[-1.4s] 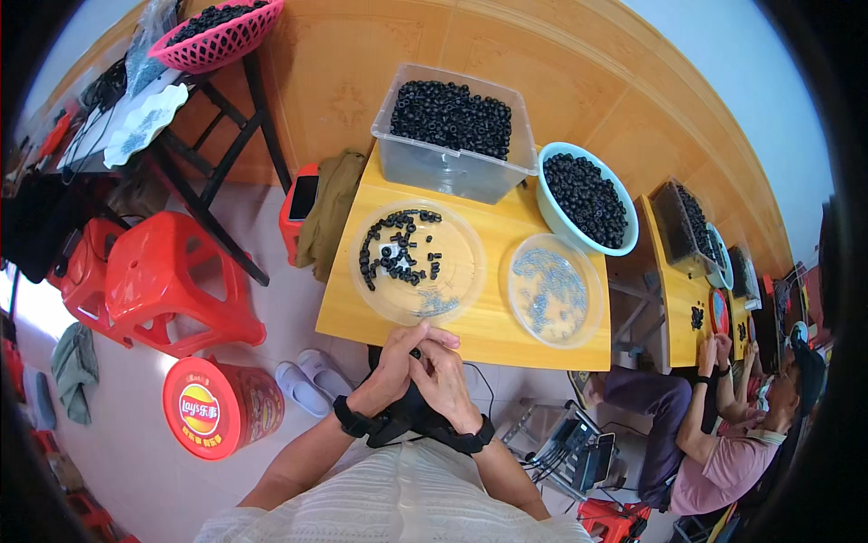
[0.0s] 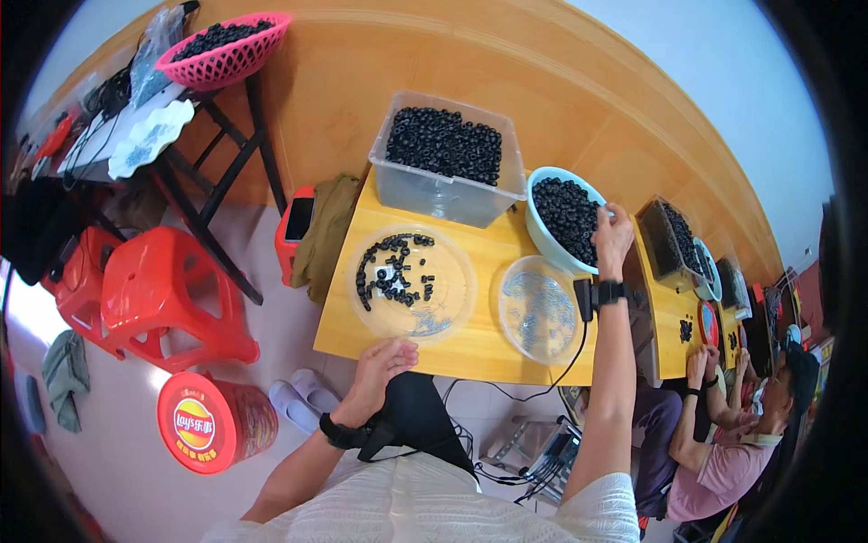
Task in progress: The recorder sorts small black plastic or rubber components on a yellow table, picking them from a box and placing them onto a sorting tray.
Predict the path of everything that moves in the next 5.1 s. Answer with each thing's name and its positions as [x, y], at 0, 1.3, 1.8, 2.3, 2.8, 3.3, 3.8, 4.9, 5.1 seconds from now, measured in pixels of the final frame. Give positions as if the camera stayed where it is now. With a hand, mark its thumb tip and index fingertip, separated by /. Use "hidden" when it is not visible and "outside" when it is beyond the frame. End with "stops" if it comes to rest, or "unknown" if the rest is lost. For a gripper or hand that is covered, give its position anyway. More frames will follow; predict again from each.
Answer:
small black plastic wheel: hidden [393, 277] [418, 344] [408, 365] [411, 350] [407, 352] [408, 355] [409, 345] [414, 344]
small metal axle pin: hidden hidden hidden hidden hidden hidden hidden [434, 316] [421, 340]
left hand: [396, 341]/[412, 346] [392, 344]/[404, 347] [407, 339]/[420, 335] [402, 357]/[413, 348] [404, 346]/[413, 343] [398, 349]/[409, 345] [400, 351]/[410, 349] [402, 345]/[409, 336] [412, 352]/[416, 337]
right hand: [602, 208]/[604, 210] [400, 285]/[394, 275] [421, 353]/[421, 336] [416, 367]/[411, 354] [448, 335]/[442, 319] [457, 307]/[452, 304] [451, 306]/[449, 301] [444, 320]/[441, 317] [431, 343]/[427, 336]

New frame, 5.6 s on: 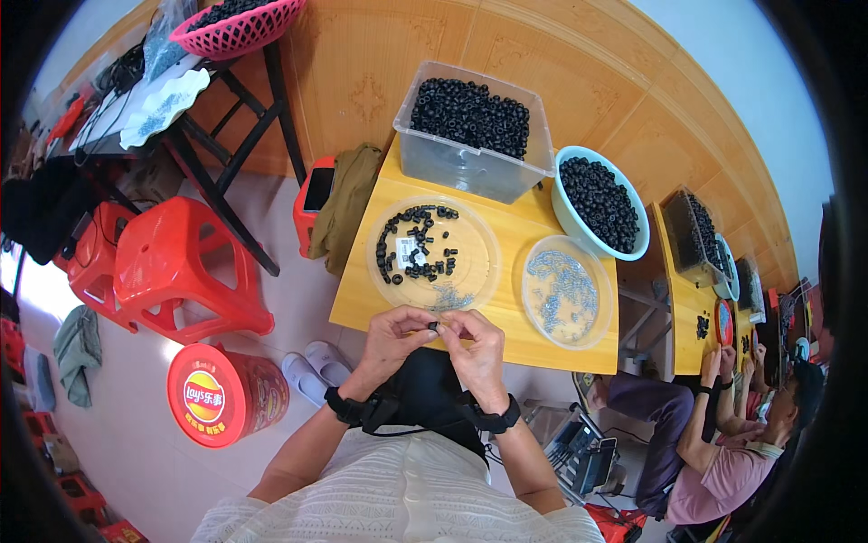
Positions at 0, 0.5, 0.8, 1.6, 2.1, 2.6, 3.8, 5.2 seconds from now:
small black plastic wheel: [433, 326] [412, 317] [405, 317] [418, 324] [428, 327] [430, 330] [433, 331] [433, 318]
small metal axle pin: [438, 324] [412, 316] [405, 316] [419, 324] hidden hidden hidden hidden
left hand: [433, 334]/[433, 320] [412, 325]/[410, 311] [403, 325]/[402, 311] [418, 333]/[415, 317] [427, 337]/[428, 320] [430, 337]/[430, 321] [432, 337]/[433, 323] [429, 323]/[429, 314]
right hand: [445, 328]/[445, 322] [435, 288]/[433, 286] [417, 274]/[415, 273] [446, 311]/[438, 306] [440, 326]/[438, 315] [449, 332]/[446, 322] [449, 332]/[446, 329] [436, 329]/[435, 307]

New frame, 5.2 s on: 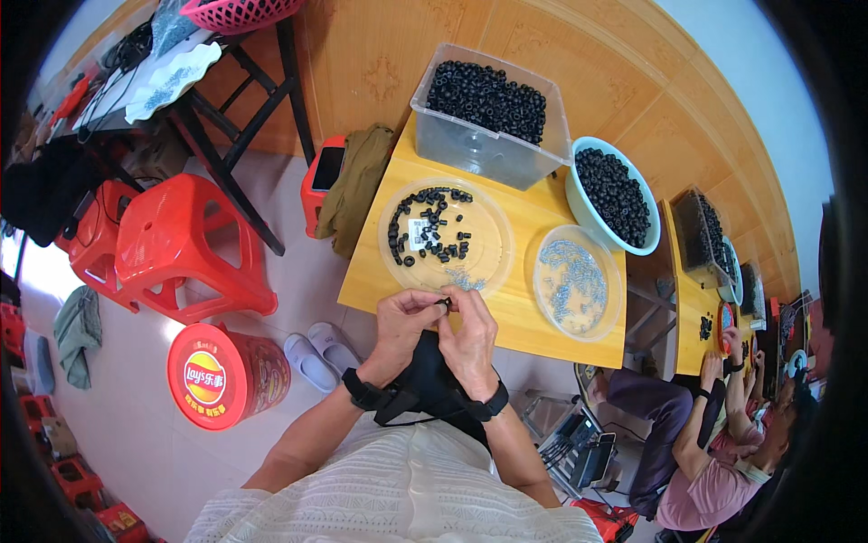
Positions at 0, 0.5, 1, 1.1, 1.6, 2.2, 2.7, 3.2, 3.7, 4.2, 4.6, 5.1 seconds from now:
small black plastic wheel: [445, 303] [444, 297] [444, 304] [446, 305] [446, 306] [448, 310] [447, 312] [447, 306] [448, 305] [448, 302] [454, 303] [450, 321]
right hand: [447, 314]/[448, 291] [453, 307]/[458, 286] [454, 308]/[452, 292] [457, 308]/[452, 294] [463, 310]/[457, 299] [462, 312]/[458, 302] [461, 312]/[459, 308] [461, 306]/[458, 296] [453, 317]/[456, 297] [451, 312]/[454, 293] [454, 310]/[462, 293] [447, 330]/[440, 311]

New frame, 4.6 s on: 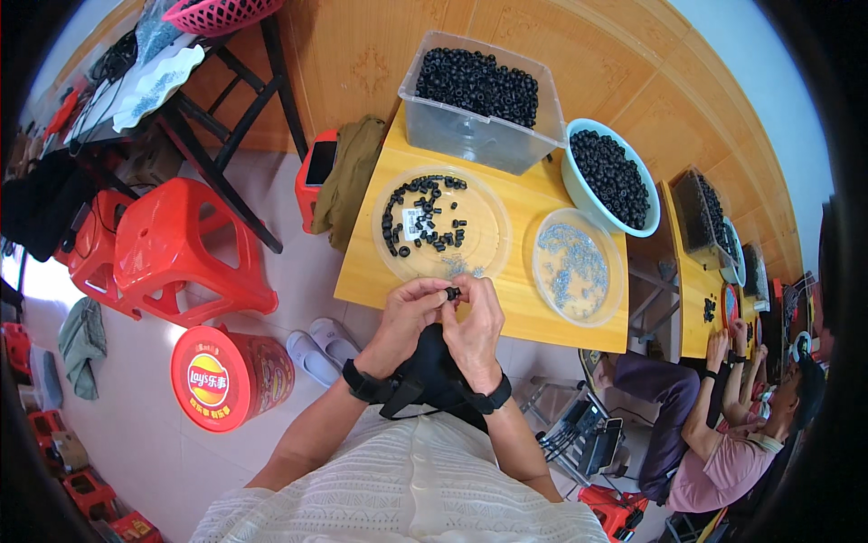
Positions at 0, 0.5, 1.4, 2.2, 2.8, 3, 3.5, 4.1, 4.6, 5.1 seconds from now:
small black plastic wheel: [452, 293] [448, 312] [419, 329] hidden hidden hidden hidden hidden hidden hidden
small black plastic wheel: [404, 251] [404, 251] [404, 251] [404, 251] [401, 252] [406, 253] [433, 313] [422, 300] stops
left hand: [442, 295]/[447, 285] [441, 308]/[444, 289] [432, 284]/[452, 311] unknown
right hand: [452, 300]/[459, 282] [445, 321]/[438, 302] [420, 337]/[418, 319] [573, 194]/[577, 182] [416, 256]/[407, 245] [414, 261]/[406, 249] [441, 317]/[446, 301] [455, 257]/[468, 255] [453, 253]/[466, 250] [469, 247]/[472, 241]

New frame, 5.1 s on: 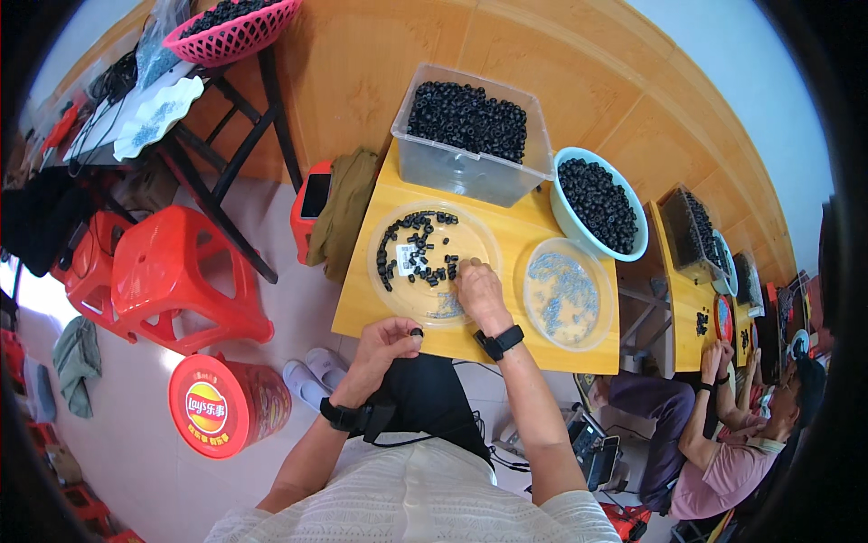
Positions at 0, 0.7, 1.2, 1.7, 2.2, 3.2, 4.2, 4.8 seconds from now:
small black plastic wheel: [415, 331] [422, 332] [421, 324] [429, 326] [419, 325] [405, 327] [442, 337] [443, 336]
small metal axle pin: hidden hidden [467, 273] [436, 326] [424, 324] [409, 326] hidden hidden
left hand: [418, 340]/[419, 329] [423, 339]/[423, 328] [423, 331]/[423, 319] [428, 333]/[429, 319] [420, 334]/[422, 318] [402, 333]/[408, 315] [441, 344]/[443, 328] [441, 343]/[444, 328]
right hand: [461, 279]/[464, 273] [456, 283]/[461, 276] [471, 278]/[469, 276] [446, 326]/[443, 321] [432, 329]/[430, 323] [438, 292]/[428, 289] [460, 339]/[452, 327] [462, 335]/[455, 326]

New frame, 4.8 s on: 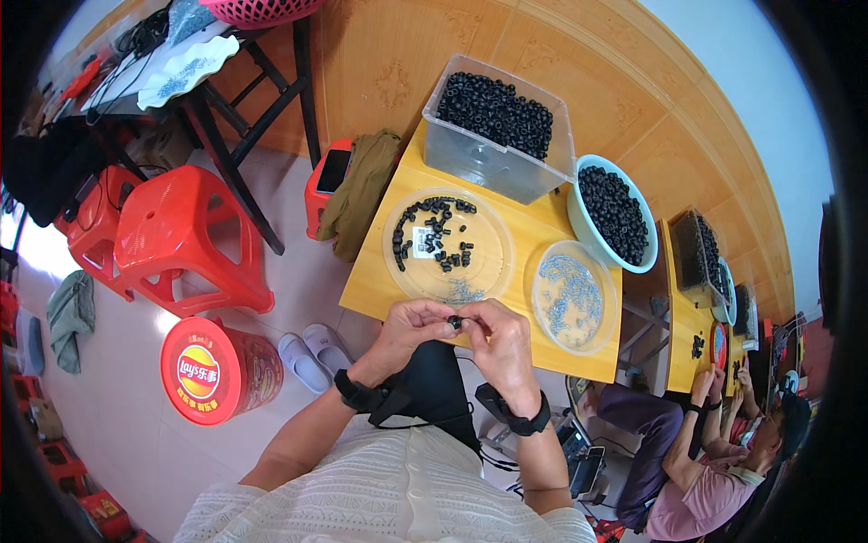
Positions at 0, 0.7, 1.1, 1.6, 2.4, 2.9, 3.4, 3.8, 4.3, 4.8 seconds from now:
small black plastic wheel: [453, 320] [453, 323] [455, 325] [452, 326] [449, 312] [445, 314] [450, 318] [487, 299] [528, 276] hidden
small black plastic wheel: [458, 323] [461, 322] hidden hidden [454, 313] [454, 316] [453, 320] [491, 302] [533, 280] hidden
left hand: [448, 329]/[453, 314] [445, 327]/[454, 315] [448, 328]/[456, 316] [449, 332]/[453, 319] [446, 319]/[448, 305] [440, 318]/[441, 308] [440, 311]/[449, 315] [440, 316]/[447, 326] [420, 297]/[429, 305] [422, 307]/[427, 311]
right hand: [472, 322]/[466, 312] [477, 323]/[471, 313] [473, 324]/[467, 316] [467, 328]/[462, 319] [462, 323]/[457, 306] [450, 324]/[446, 304] [450, 326]/[458, 304] [444, 330]/[450, 312] [520, 283]/[522, 272] [598, 233]/[597, 223]

